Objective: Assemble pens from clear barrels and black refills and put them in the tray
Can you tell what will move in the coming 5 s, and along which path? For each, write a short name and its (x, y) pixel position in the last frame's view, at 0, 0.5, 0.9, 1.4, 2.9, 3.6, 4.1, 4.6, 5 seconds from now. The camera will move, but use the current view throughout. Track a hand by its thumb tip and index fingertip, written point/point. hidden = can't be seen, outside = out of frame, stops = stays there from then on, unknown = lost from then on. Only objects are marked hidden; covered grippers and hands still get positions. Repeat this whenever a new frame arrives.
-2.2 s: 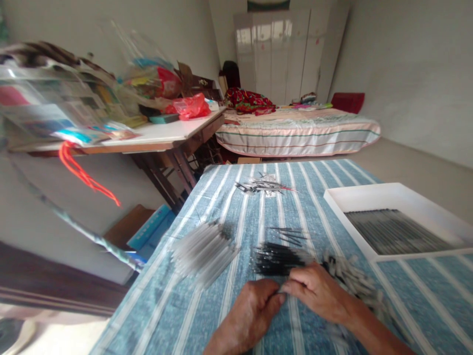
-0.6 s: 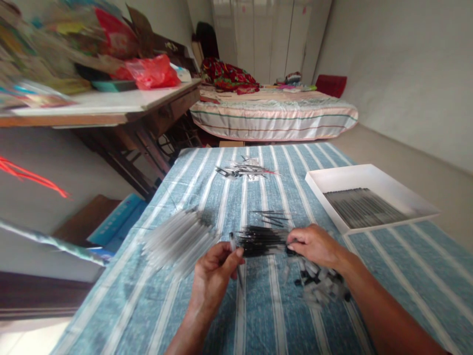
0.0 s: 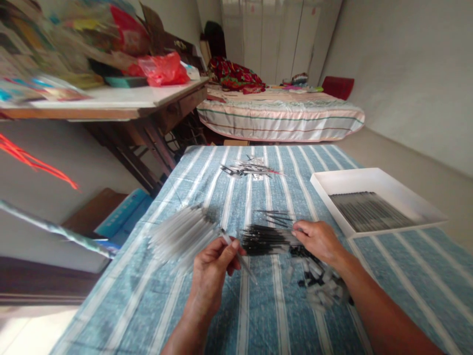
clear pen with black refill: (236, 253) (238, 255) (239, 257) (244, 259) (373, 185) hidden hidden hidden hidden
clear pen barrel: hidden hidden hidden hidden hidden hidden hidden (214, 233) (242, 245)
right hand: (295, 231)/(293, 234) (294, 278)/(296, 284) (271, 289)/(277, 286) (263, 281)/(271, 285) (379, 197)/(379, 197) (387, 202)/(387, 198) (345, 217)/(345, 225) (289, 248)/(296, 254) (287, 249)/(294, 254)

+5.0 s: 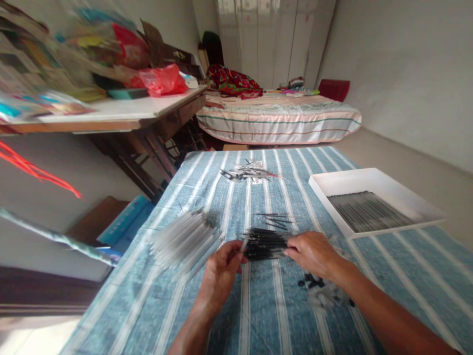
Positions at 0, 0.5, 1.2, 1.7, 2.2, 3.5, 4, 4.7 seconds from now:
clear pen barrel: (242, 248) (246, 254) (253, 265) (253, 257) (255, 264) (267, 298) (282, 318) (296, 341)
black pen refill: hidden hidden (274, 257) hidden hidden (290, 291) (301, 313) (313, 342)
left hand: (243, 253)/(246, 247) (249, 256)/(254, 253) (260, 269)/(264, 270) (255, 262)/(259, 260) (258, 265)/(262, 261) (277, 302)/(284, 305) (298, 331)/(301, 331) outside
right hand: (287, 251)/(294, 256) (285, 248)/(287, 252) (289, 245)/(288, 253) (284, 248)/(284, 253) (292, 255)/(292, 260) (285, 294)/(288, 299) (304, 314)/(307, 327) (294, 271)/(288, 265)

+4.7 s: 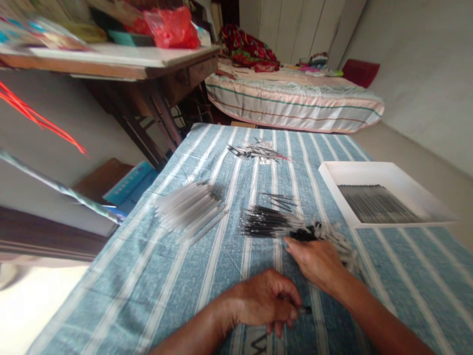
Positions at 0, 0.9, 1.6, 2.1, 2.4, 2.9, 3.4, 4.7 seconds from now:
clear pen barrel: (288, 307) (289, 307) (289, 305) (290, 304) (290, 304) (291, 305) (291, 305) (281, 262)
left hand: (300, 324)/(304, 320) (293, 323)/(301, 319) (293, 324)/(302, 322) (295, 322)/(301, 321) (295, 322)/(301, 320) (295, 323)/(302, 322) (297, 321)/(303, 322) (289, 269)/(288, 267)
right hand: (292, 249)/(285, 243) (294, 250)/(287, 248) (299, 242)/(291, 242) (308, 233)/(302, 236) (295, 247)/(288, 245) (295, 249)/(289, 247) (299, 246)/(293, 246) (290, 256)/(292, 264)

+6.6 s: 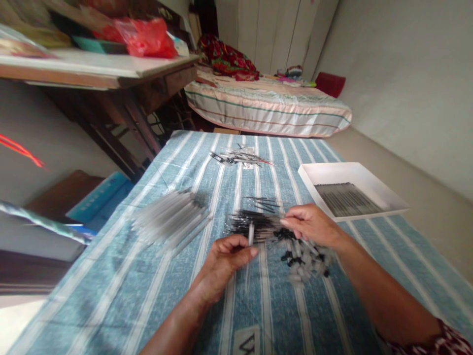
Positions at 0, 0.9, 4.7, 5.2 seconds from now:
clear pen barrel: (250, 247) (241, 241) hidden hidden
left hand: (259, 250)/(252, 258) (248, 235)/(244, 240) unknown
right hand: (281, 222)/(290, 233) (285, 246)/(285, 250) (321, 208)/(321, 213) (277, 244)/(275, 250)

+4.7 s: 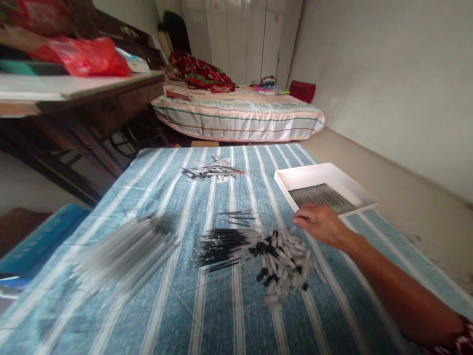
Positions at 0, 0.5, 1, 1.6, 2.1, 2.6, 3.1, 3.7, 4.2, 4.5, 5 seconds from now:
clear pen barrel: (152, 270) (152, 270) (152, 270) (168, 269) (193, 266) (205, 271) (223, 265) (216, 269) (224, 272) (223, 274) (229, 279)
small black pen end plug: hidden hidden hidden hidden hidden hidden hidden (249, 257) (236, 254) (233, 260) (242, 268)
right hand: (295, 218)/(297, 224) (254, 266)/(253, 273) (258, 259)/(258, 265) (258, 257)/(258, 265) (268, 252)/(269, 260) (273, 251)/(271, 260) (260, 254)/(260, 258) (254, 262)/(253, 268) (239, 254)/(238, 252) (236, 259)/(235, 257) (242, 269)/(244, 268)

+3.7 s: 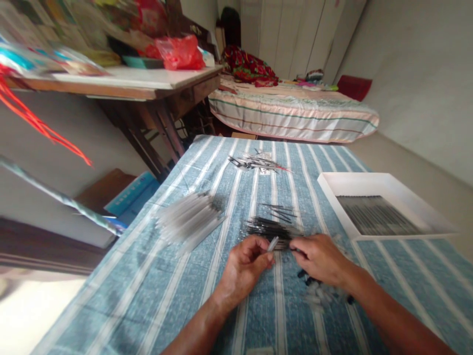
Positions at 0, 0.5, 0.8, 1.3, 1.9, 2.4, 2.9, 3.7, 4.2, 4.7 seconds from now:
clear pen barrel: (271, 248) (277, 251) (277, 253) (280, 259) (281, 259) (281, 260) (281, 262) (280, 260) (284, 249) (267, 239)
left hand: (275, 255)/(269, 254) (280, 260)/(274, 261) (280, 261)/(275, 262) (280, 267)/(277, 269) (277, 267)/(281, 272) (276, 267)/(280, 272) (277, 269)/(281, 274) (276, 267)/(281, 270) (276, 262)/(284, 265) (265, 248)/(261, 248)
right hand: (296, 252)/(294, 257) (291, 240)/(288, 238) (288, 244)/(284, 243) (289, 255)/(290, 255) (289, 257)/(291, 264) (286, 253)/(295, 269) (286, 254)/(296, 272) (286, 254)/(295, 269) (287, 251)/(299, 269) (314, 223)/(317, 231)

